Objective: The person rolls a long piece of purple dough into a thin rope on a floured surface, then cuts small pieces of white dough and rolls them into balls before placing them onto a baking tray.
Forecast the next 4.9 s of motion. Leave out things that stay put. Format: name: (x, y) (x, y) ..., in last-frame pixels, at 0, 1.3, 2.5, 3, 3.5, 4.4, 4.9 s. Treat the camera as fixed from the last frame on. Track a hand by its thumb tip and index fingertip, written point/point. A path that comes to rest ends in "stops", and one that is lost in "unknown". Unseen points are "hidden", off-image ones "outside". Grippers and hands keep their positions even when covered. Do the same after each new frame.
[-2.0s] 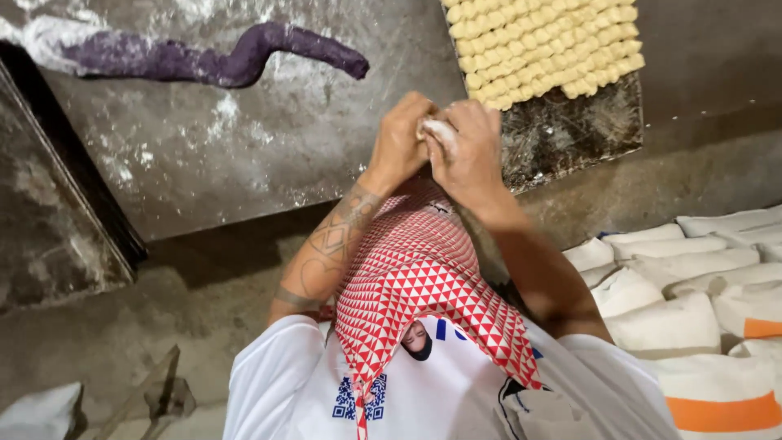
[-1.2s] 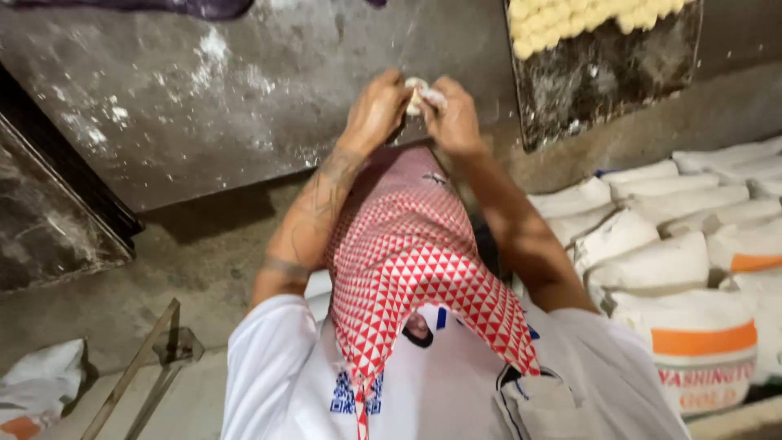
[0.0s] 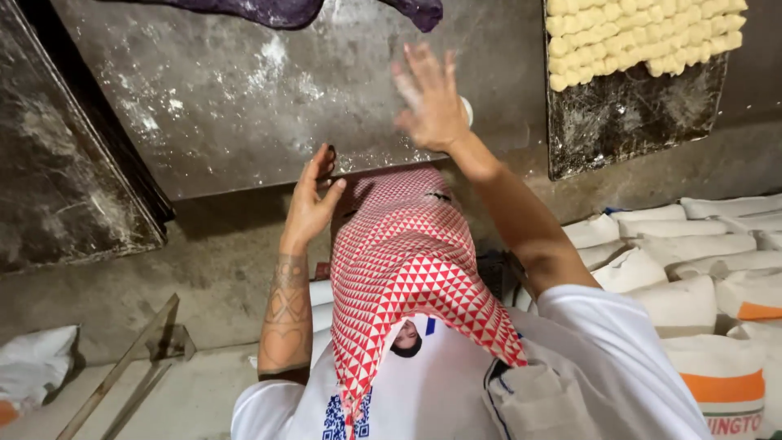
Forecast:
pale dough piece: (462, 112) (506, 117) hidden hidden hidden hidden hidden
left hand: (344, 183)/(324, 143) (492, 114)/(497, 97) outside (76, 131)/outside (161, 128)/(90, 105) (353, 158)/(337, 129) (345, 168)/(329, 143)
right hand: (397, 111)/(393, 63) (572, 132)/(580, 103) (349, 141)/(358, 114) (346, 128)/(352, 104) (606, 117)/(615, 89) (490, 102)/(500, 89) (444, 74)/(452, 21)

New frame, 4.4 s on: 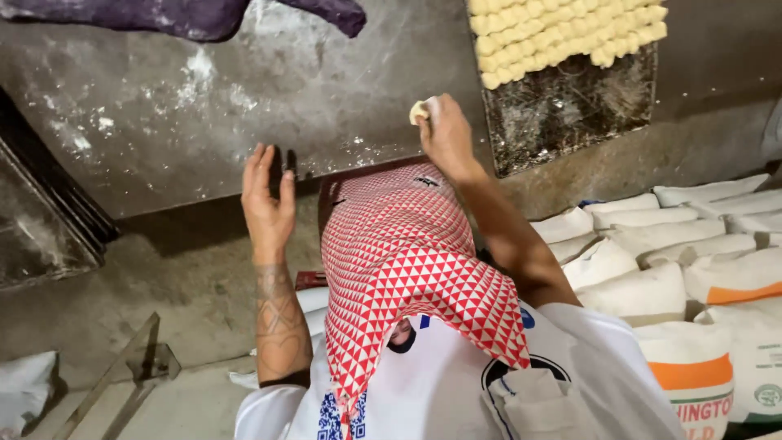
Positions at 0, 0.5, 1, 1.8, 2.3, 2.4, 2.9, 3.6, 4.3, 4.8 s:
pale dough piece: (419, 112) (421, 115) (423, 118) (403, 103) outside outside (381, 14) (451, 32) (306, 131) (293, 135)
purple filling piece: hidden hidden hidden hidden (358, 3) outside (387, 26) (448, 18) hidden hidden
left hand: (286, 173)/(268, 147) (281, 183)/(264, 159) (400, 143)/(400, 111) (415, 109)/(409, 108) outside outside (390, 25)/(381, 8) (465, 35)/(465, 13) (314, 114)/(315, 111) (293, 148)/(283, 124)
right hand: (420, 115)/(426, 102) (376, 90)/(378, 41) (429, 74)/(434, 31) (426, 132)/(412, 97) (350, 16)/outside (351, 9)/outside (376, 29)/outside (455, 97)/(459, 38) (340, 146)/(311, 115) (303, 153)/(293, 121)

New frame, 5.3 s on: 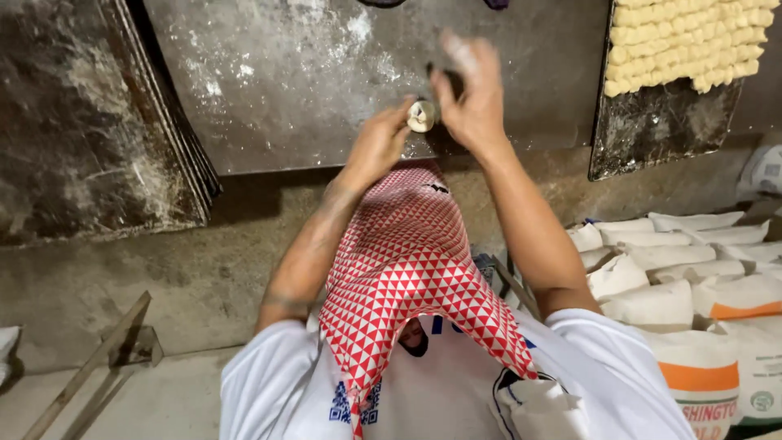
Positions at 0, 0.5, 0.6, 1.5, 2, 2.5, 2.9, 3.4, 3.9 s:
pale dough piece: (422, 116) (421, 124) (418, 124) (395, 128) (295, 151) outside outside outside outside
left hand: (403, 126)/(407, 105) (316, 171)/(310, 151) (317, 180)/(309, 158) (382, 133)/(382, 118) (272, 160)/(269, 148) outside outside outside outside
right hand: (437, 86)/(445, 50) (396, 75)/(401, 27) (377, 70)/(383, 19) (473, 94)/(472, 66) (428, 113)/(425, 90) (375, 116)/(378, 91) (353, 124)/(359, 100) (346, 123)/(350, 99) (375, 131)/(381, 106)

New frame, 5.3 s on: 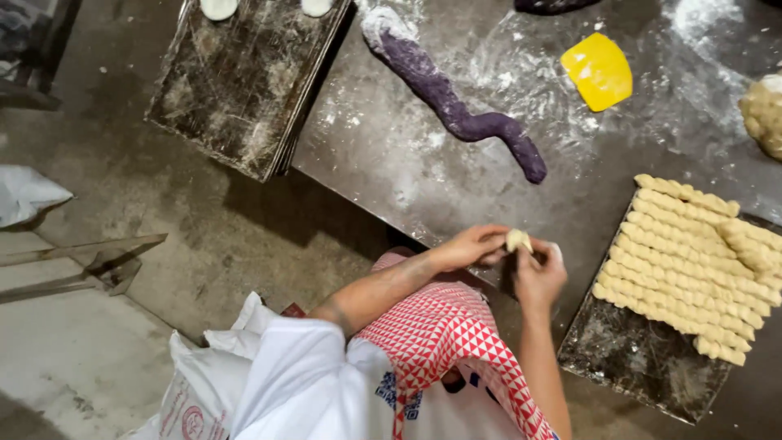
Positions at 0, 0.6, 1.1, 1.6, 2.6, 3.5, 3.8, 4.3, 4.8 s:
pale dough piece: (517, 241) (527, 261) (543, 260) (566, 270) (564, 272) (580, 229) (554, 180) (592, 176) (653, 214)
purple filling piece: hidden hidden hidden hidden hidden hidden (581, 185) (630, 218) (621, 224)
left hand: (499, 242)/(507, 233) (513, 260)/(521, 252) (473, 250)/(479, 227) (454, 236)/(457, 227) (547, 265)/(567, 259) (551, 243)/(548, 242) (555, 195)/(549, 196) (593, 198)/(579, 186) (617, 230)/(626, 219)
right hand: (528, 247)/(536, 243) (636, 345)/(659, 338) (534, 272)/(540, 260) (623, 259)/(657, 255) (575, 300)/(587, 291) (560, 259)/(576, 227) (564, 201)/(590, 181) (609, 213)/(633, 207) (624, 231)/(640, 218)

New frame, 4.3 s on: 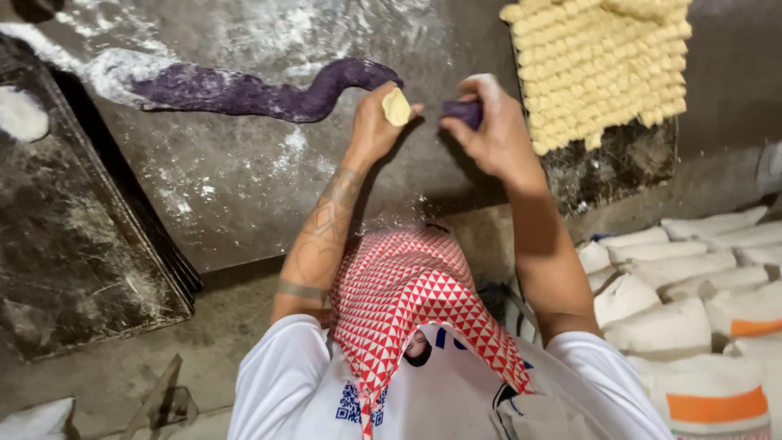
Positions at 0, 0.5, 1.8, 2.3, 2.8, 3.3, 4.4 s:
pale dough piece: (396, 108) (464, 140) (393, 224) (366, 214) hidden hidden (351, 259)
purple filling piece: (462, 114) (456, 146) hidden hidden hidden hidden hidden
left hand: (420, 105)/(400, 104) (460, 136)/(458, 125) (380, 198)/(387, 184) (370, 211)/(370, 199) (317, 250)/(311, 228) (306, 278)/(290, 255) (348, 254)/(343, 239)
right hand: (443, 121)/(456, 97) (462, 153)/(463, 136) (401, 233)/(391, 206) (376, 211)/(378, 201) (338, 183)/(339, 145) (314, 178)/(306, 141) (453, 192)/(445, 174)

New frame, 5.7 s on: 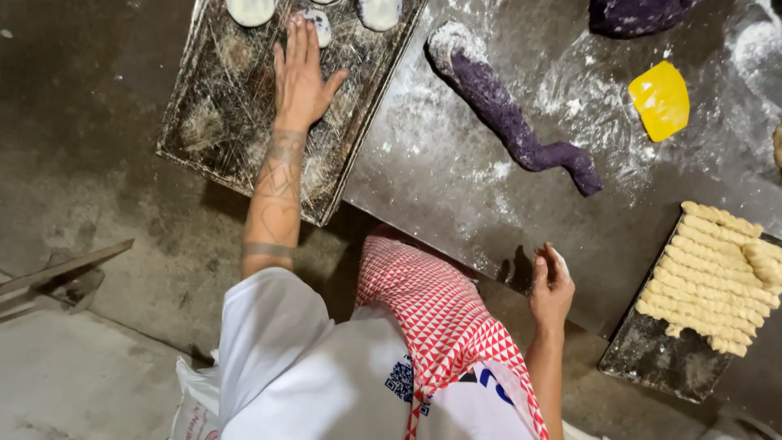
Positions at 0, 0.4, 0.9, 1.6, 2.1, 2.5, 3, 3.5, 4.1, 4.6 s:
pale dough piece: (313, 28) (319, 32) (308, 37) (313, 18) (302, 3) (258, 4) hidden hidden hidden hidden
pale dough piece: hidden hidden hidden hidden hidden hidden (646, 321) (640, 332) (587, 311) (587, 311)
left hand: (346, 67)/(304, 15) (371, 62)/(326, 17) (371, 48)/(326, 5) (355, 55)/(318, 15) (321, 2)/outside (332, 51)/(317, 19) (419, 140)/(424, 117) (495, 257)/(499, 241) (473, 291)/(475, 275) (474, 288)/(475, 273)
right hand: (539, 258)/(546, 244) (536, 256)/(542, 242) (541, 264)/(547, 250) (549, 268)/(556, 255) (546, 263)/(553, 249) (557, 295)/(565, 284) (654, 358)/(671, 351) (640, 338)/(649, 337) (649, 304)/(662, 293) (599, 277)/(619, 252)

